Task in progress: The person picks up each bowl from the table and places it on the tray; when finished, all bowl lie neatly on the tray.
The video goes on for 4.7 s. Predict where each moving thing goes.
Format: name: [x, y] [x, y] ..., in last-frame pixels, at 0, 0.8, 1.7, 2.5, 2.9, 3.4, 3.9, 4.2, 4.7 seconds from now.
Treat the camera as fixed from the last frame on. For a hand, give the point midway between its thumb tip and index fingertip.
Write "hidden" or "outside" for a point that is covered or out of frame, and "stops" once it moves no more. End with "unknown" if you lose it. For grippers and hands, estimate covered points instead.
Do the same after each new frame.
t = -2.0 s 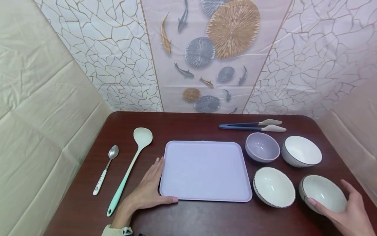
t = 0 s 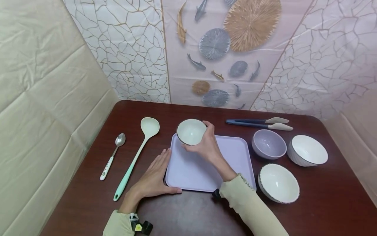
white ribbed bowl: [307, 151] [307, 151] [307, 151] [309, 150] [317, 146] [285, 129] [234, 128] [229, 137] [227, 140]
right hand: [198, 132] [197, 137] [324, 137] [310, 151] [317, 147] [290, 130] [241, 131] [234, 139] [233, 142]

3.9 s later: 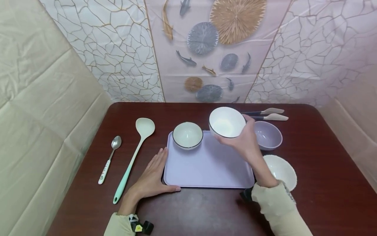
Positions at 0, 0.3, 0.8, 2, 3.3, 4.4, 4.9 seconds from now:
white ribbed bowl: [227, 123] [223, 132] [222, 135] [221, 139] stops
cream bowl with scalloped rim: [278, 173] [278, 173] [278, 173] [278, 173] [241, 159] [189, 169] [190, 169]
right hand: [234, 125] [228, 133] [228, 137] [274, 167] [243, 159] [194, 167] [263, 127]

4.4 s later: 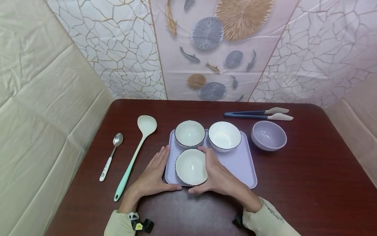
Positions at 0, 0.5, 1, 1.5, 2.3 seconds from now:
purple bowl: [269, 136] [269, 136] [267, 134] [269, 131] [229, 168]
right hand: [198, 166] [269, 125] [271, 133] [272, 130] [234, 167]

